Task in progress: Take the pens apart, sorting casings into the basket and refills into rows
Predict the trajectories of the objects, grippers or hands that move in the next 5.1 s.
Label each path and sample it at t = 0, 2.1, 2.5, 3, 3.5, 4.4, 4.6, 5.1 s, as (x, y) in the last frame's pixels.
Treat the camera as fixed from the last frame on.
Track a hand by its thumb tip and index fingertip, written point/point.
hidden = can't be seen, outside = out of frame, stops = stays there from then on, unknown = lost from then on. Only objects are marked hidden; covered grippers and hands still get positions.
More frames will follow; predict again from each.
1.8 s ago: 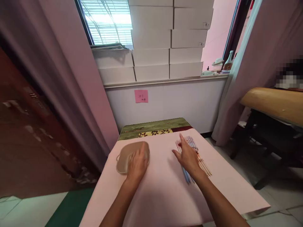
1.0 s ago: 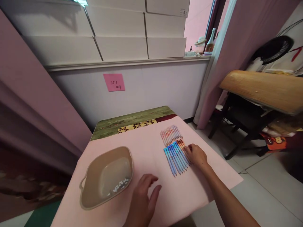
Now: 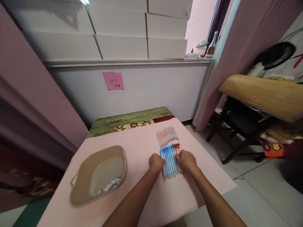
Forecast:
bunch of blue and orange pens: (170, 161) (113, 165) (107, 163) (113, 167) (119, 164) (117, 178) (119, 178) (137, 172)
left hand: (165, 164)/(163, 161) (111, 162)/(112, 160) (109, 160)/(109, 160) (106, 161)/(104, 164) (94, 164)/(99, 165) (96, 165)/(100, 165) (98, 164)/(99, 166) (111, 201)/(109, 187)
right hand: (177, 155)/(180, 158) (119, 179)/(116, 166) (117, 166)/(114, 160) (120, 168)/(114, 166) (126, 179)/(121, 171) (115, 198)/(109, 194) (115, 202)/(110, 194) (137, 189)/(127, 181)

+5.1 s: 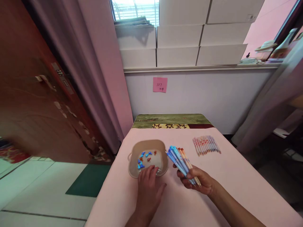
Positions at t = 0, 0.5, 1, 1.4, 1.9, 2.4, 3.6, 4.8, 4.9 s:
bunch of blue and orange pens: (182, 165) (173, 170) (173, 166) (193, 163) (203, 164) (204, 168) (206, 168) stops
cream and orange pen: hidden hidden hidden hidden hidden (199, 176) (199, 175) (186, 177) (191, 175)
left hand: (160, 180)/(159, 168) (162, 158)/(161, 155) (163, 152)/(161, 155) (156, 173)/(159, 171) (155, 163)/(157, 162) (147, 167)/(149, 164) (145, 149)/(147, 150) (160, 147)/(160, 149) (151, 146)/(150, 148)
right hand: (188, 178)/(177, 168) (180, 189)/(173, 176) (179, 185)/(174, 174) (194, 177)/(193, 170) (212, 177)/(206, 161) (208, 181)/(208, 163) (213, 186)/(209, 182) (192, 180)/(186, 175) (195, 183)/(188, 176)

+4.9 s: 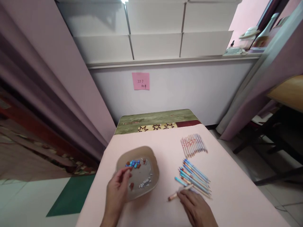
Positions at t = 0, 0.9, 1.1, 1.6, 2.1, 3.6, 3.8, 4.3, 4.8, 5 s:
cream and orange pen: (180, 192) (172, 196) (174, 195) (175, 195) (175, 197) (174, 197) (174, 196) (145, 166) (135, 164) (136, 164)
left hand: (131, 171)/(132, 169) (142, 174)/(146, 173) (141, 168)/(146, 167) (142, 168)/(146, 166) (147, 178)/(151, 178) (134, 185)/(137, 185) (138, 182)/(143, 181) (141, 163)/(146, 160) (134, 160)/(137, 156) (133, 158)/(133, 156)
right hand: (185, 203)/(177, 195) (177, 199)/(173, 197) (178, 198)/(175, 195) (179, 198)/(175, 196) (180, 199)/(176, 196) (178, 200)/(174, 197) (176, 198)/(173, 195) (147, 165)/(145, 173) (140, 166)/(137, 175) (136, 170)/(141, 168)

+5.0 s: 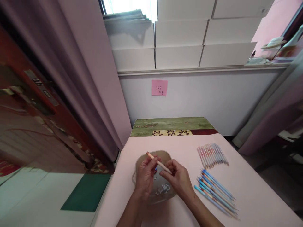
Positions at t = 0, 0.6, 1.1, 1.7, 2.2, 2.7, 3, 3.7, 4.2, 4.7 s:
cream and orange pen: (160, 164) (158, 162) (171, 160) (167, 164) (165, 157) (164, 161) (162, 163) (156, 166) stops
light blue pen: hidden hidden hidden hidden hidden (213, 201) (213, 201) (208, 193) (188, 188) (170, 187)
orange pen top section: hidden hidden (148, 161) (151, 164) (154, 163) (152, 167) (151, 169) (155, 172) hidden hidden
left hand: (157, 158)/(156, 156) (154, 156)/(153, 154) (151, 165)/(151, 164) (152, 169)/(153, 170) (157, 166)/(156, 168) (158, 168)/(156, 168) (156, 169)/(153, 170) (154, 164)/(151, 161) (169, 177)/(169, 171) (168, 179)/(169, 174)
right hand: (161, 170)/(164, 170) (167, 165)/(166, 171) (170, 162)/(169, 160) (168, 166)/(165, 163) (169, 162)/(169, 162) (168, 163)/(168, 165) (166, 163)/(165, 163) (219, 202)/(217, 203) (191, 194)/(193, 197) (173, 185)/(169, 196)

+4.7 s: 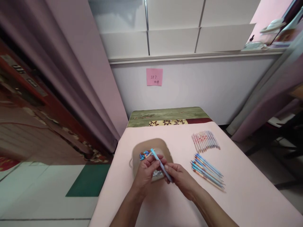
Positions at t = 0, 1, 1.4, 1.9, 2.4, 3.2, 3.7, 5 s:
light blue pen: (161, 165) (166, 163) (168, 162) (173, 167) (180, 161) (168, 155) (182, 153) (202, 159)
white pen refill: hidden hidden hidden hidden (165, 166) (164, 165) (164, 165) (187, 183)
blue pen top section: hidden hidden hidden (159, 158) (154, 156) (162, 156) (175, 161) (196, 164)
left hand: (161, 161)/(162, 157) (166, 160)/(164, 158) (166, 158)/(163, 159) (163, 164)/(164, 161) (159, 163)/(158, 159) (166, 165)/(166, 166) (160, 166)/(162, 164) (183, 191)/(185, 191)
right hand: (164, 165)/(162, 175) (171, 166)/(172, 169) (172, 168)/(175, 169) (176, 168)/(177, 168) (176, 161)/(175, 161) (162, 159)/(162, 160) (180, 150)/(179, 153) (200, 155)/(198, 156)

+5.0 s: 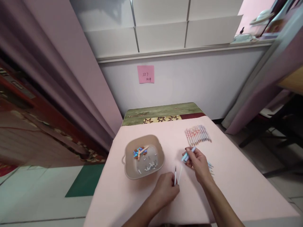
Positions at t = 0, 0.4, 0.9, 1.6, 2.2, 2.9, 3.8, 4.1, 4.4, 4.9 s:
light blue pen: (191, 152) (185, 163) (177, 162) (156, 151) (152, 151) stops
light blue pen: hidden hidden hidden hidden hidden hidden (150, 161) (143, 156) (142, 154) (156, 154)
white pen refill: (179, 175) (172, 166) hidden hidden hidden hidden hidden hidden hidden hidden
white pen refill: (176, 176) (175, 168) (164, 176) stops
blue pen top section: (185, 158) (183, 172) (175, 172) (152, 162) (145, 158) stops
left hand: (172, 183)/(174, 184) (174, 176)/(173, 170) (150, 177)/(155, 170) (127, 162)/(129, 158) (127, 164)/(128, 161) (136, 166)/(136, 163) (148, 155)/(149, 152) (140, 152)/(140, 150) (139, 149)/(139, 148) (141, 153)/(140, 152)
right hand: (187, 149)/(187, 150) (182, 164)/(181, 165) (174, 163)/(175, 167) (151, 156)/(150, 152) (191, 159)/(192, 161) (201, 172)/(200, 171) (152, 162)/(151, 166) (144, 163)/(145, 166) (146, 153)/(147, 162) (158, 157)/(156, 156)

